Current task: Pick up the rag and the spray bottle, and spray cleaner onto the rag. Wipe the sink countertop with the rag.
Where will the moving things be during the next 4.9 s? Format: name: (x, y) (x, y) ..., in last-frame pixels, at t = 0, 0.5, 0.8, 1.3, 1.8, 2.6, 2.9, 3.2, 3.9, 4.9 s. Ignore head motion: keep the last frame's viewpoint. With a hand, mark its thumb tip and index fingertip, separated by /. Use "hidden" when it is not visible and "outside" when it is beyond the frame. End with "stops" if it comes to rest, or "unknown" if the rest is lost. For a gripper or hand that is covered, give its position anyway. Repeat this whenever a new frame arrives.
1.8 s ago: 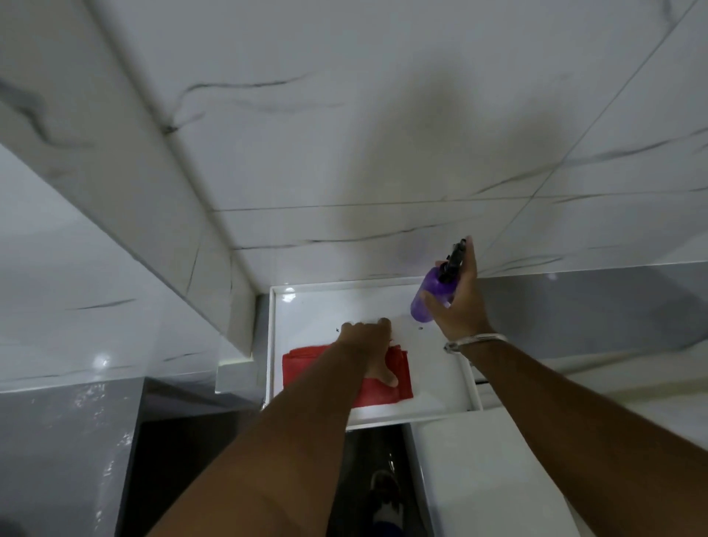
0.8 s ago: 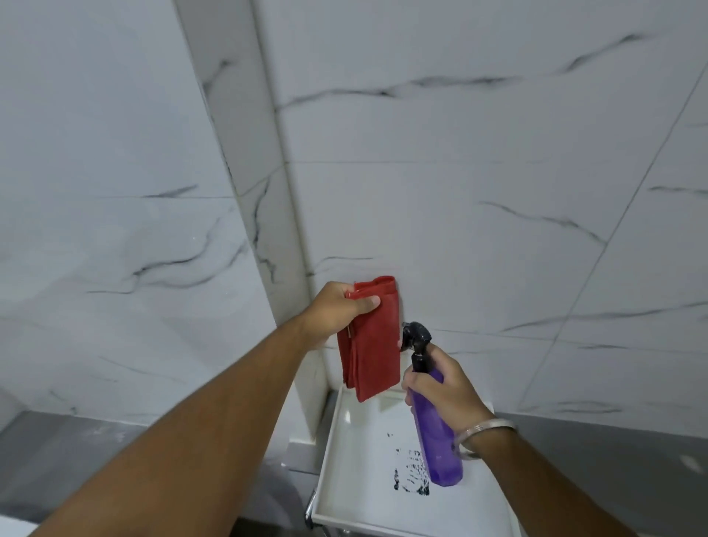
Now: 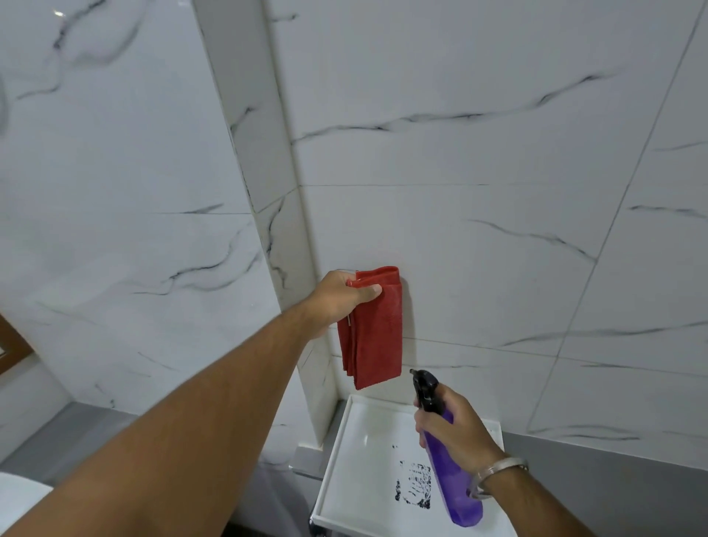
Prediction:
red rag: (372, 328) (372, 330) (356, 334) (335, 360) (231, 430) (95, 455) (98, 432) (147, 444) (172, 446) (194, 451)
purple spray bottle: (447, 460) (443, 428) (455, 446) (455, 453) (455, 453) hidden hidden hidden hidden hidden
left hand: (380, 287)/(378, 291) (375, 289)/(373, 294) (359, 295)/(356, 300) (342, 325)/(342, 329) (226, 400)/(241, 389) (46, 443)/(47, 421) (42, 441)/(51, 420) (40, 442)/(47, 420) (46, 444)/(52, 422) (42, 443)/(45, 420)
right hand: (416, 416)/(413, 408) (415, 388)/(415, 384) (431, 410)/(433, 385) (435, 438)/(476, 429) (259, 461)/(267, 413) (97, 487)/(101, 458) (64, 464)/(69, 446) (138, 451)/(147, 433) (183, 465)/(168, 446) (184, 468)/(177, 450)

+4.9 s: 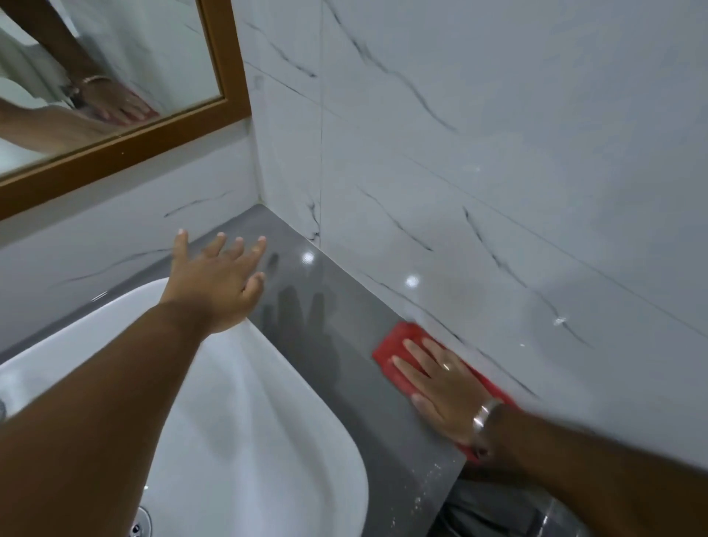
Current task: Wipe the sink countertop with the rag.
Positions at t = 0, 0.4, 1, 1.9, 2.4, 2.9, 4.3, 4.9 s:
red rag: (429, 379) (414, 364) (458, 393) (424, 429) outside outside (405, 483) outside
left hand: (258, 269)/(261, 234) (306, 309)/(295, 263) outside/(213, 517) outside outside outside outside unknown
right hand: (405, 387)/(391, 350) (407, 388)/(392, 354) (444, 430)/(434, 388) (424, 460)/(398, 417) outside outside (373, 527)/(383, 461) outside

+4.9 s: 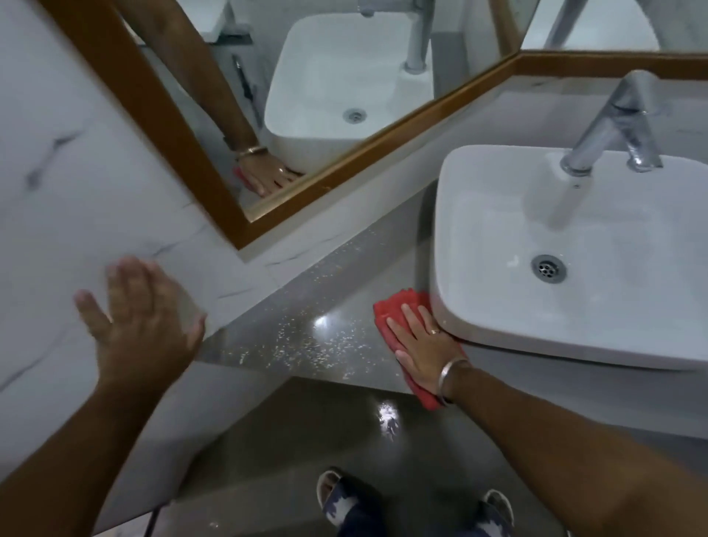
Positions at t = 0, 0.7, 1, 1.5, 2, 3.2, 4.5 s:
red rag: (412, 338) (367, 346) (339, 353) (385, 242) (389, 256) (243, 344) (297, 354)
left hand: (202, 303)/(135, 262) (169, 274)/(100, 227) (172, 225)/(86, 163) (174, 218)/(88, 154) (171, 219)/(92, 156) (170, 220)/(112, 164) (164, 219)/(110, 160)
right hand: (398, 348)/(393, 315) (367, 348)/(353, 324) (338, 372)/(322, 348) (353, 246)/(375, 230) (367, 267)/(381, 240) (262, 357)/(228, 350) (311, 384)/(289, 356)

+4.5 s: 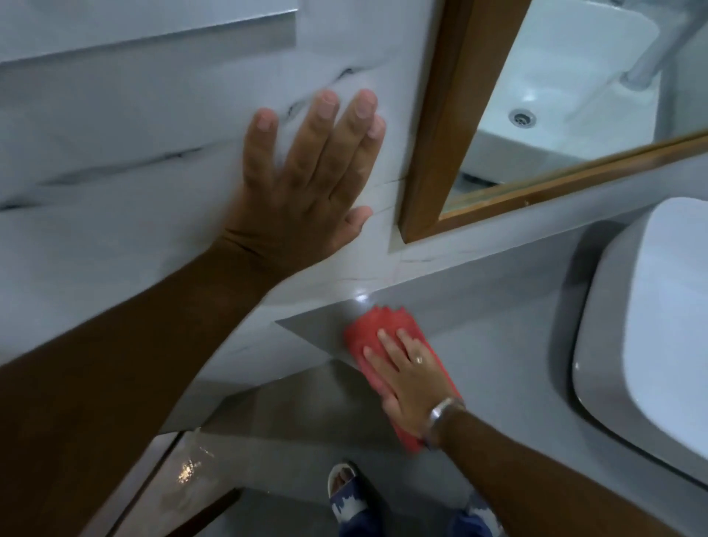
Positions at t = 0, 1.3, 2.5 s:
red rag: (396, 365) (475, 412) outside
left hand: (358, 190)/(362, 109) (395, 354)/(416, 315) outside
right hand: (406, 405)/(386, 363) (475, 496)/(478, 426) outside

